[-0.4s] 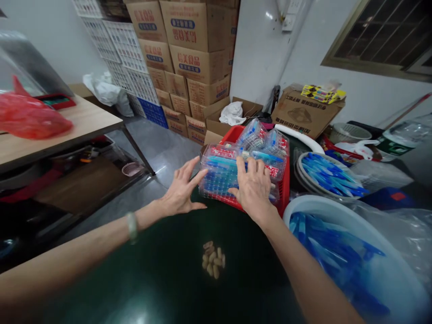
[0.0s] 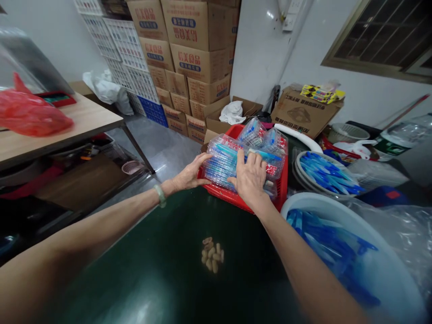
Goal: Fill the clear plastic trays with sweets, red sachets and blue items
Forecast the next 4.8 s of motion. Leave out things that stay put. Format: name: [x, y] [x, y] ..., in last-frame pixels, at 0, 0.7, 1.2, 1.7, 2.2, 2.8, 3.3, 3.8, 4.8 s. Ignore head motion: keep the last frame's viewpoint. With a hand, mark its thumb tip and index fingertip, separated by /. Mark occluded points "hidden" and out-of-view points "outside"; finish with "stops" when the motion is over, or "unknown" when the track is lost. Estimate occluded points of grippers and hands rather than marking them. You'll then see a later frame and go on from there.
left hand: [212, 184]/[213, 154] [228, 166]/[238, 147] [217, 178]/[229, 152] [221, 175]/[244, 147] [225, 174]/[241, 150] [223, 176]/[241, 152] [225, 178]/[240, 153] [224, 182]/[238, 151] [221, 180]/[230, 141]
right hand: [231, 173]/[241, 150] [232, 177]/[238, 154] [232, 172]/[229, 158] [243, 186]/[253, 156] [235, 188]/[242, 188] [217, 201]/[221, 191] [202, 204]/[207, 188] [250, 197]/[255, 186] [264, 199]/[262, 188]

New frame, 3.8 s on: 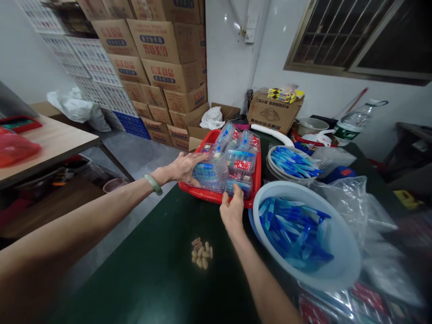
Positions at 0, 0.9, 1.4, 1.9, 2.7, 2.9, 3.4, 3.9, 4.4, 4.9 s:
stack of filled clear trays: [209, 172] [207, 168] [209, 169] [201, 159] stops
filled clear tray: hidden hidden hidden outside outside [386, 310] outside outside outside outside
filled clear tray: hidden hidden hidden [378, 299] [378, 299] [378, 299] [378, 299] [378, 298] outside outside
left hand: [201, 184]/[210, 155] [198, 183]/[202, 148] [210, 181]/[214, 160] [269, 264]/[278, 234] outside outside outside/[337, 319] outside/[346, 298] outside outside
right hand: [225, 194]/[230, 184] [238, 194]/[237, 185] [212, 229]/[209, 218] outside outside/[356, 304] [349, 320]/[338, 290] outside outside/[405, 321] outside outside

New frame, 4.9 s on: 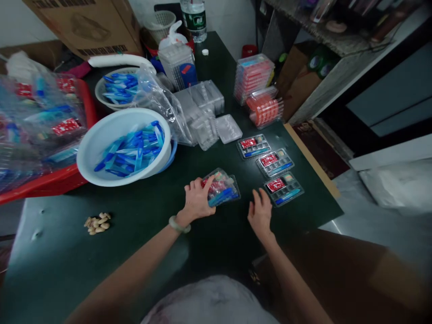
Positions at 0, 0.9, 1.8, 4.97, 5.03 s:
filled clear tray: [219, 187] [222, 190] [222, 190] [144, 212] [128, 207]
filled clear tray: [275, 163] [275, 163] [275, 173] hidden hidden
filled clear tray: [283, 188] [268, 206] [268, 169] hidden hidden
left hand: [213, 206]/[212, 177] [270, 233]/[270, 199] [276, 188]/[275, 162] [69, 223]/[93, 210] [54, 221]/[79, 208]
right hand: [253, 204]/[253, 191] [291, 203]/[288, 201] [287, 166]/[284, 165] [154, 191]/[167, 175] [142, 188]/[159, 172]

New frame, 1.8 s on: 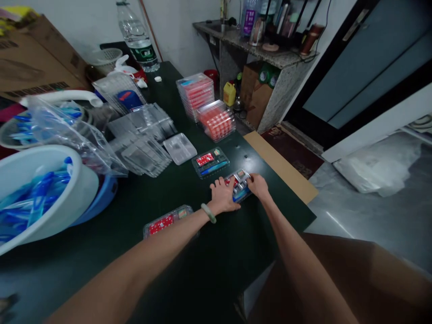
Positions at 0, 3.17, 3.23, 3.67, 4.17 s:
filled clear tray: [168, 222] outside outside outside outside
left hand: [240, 207]/[234, 177] outside outside outside outside
right hand: [248, 179]/[248, 178] outside/[67, 234] outside/[53, 233] outside outside

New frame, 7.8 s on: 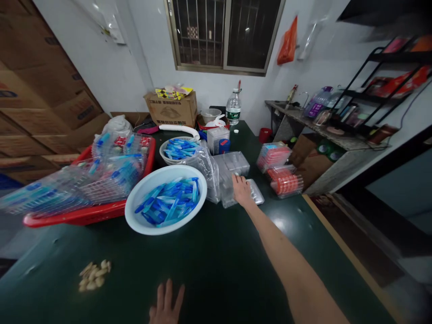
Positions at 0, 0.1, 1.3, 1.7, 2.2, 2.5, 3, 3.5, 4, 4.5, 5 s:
stack of empty clear trays: [231, 192] [233, 194] outside outside outside outside outside outside outside outside outside
right hand: [237, 191]/[234, 176] [241, 194]/[238, 183] outside unknown

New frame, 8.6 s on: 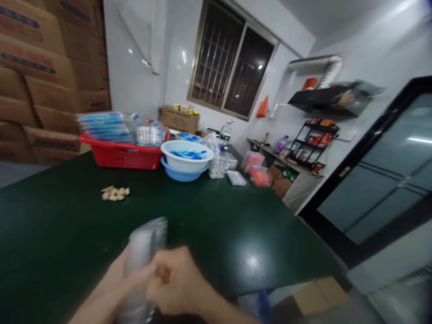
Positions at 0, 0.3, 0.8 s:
stack of empty clear trays: [143, 268] [102, 270] [66, 278]
single empty clear tray: hidden [177, 237] [189, 237]
right hand: [154, 284]/[162, 285] [192, 231]/[196, 237] [202, 249]/[202, 243]

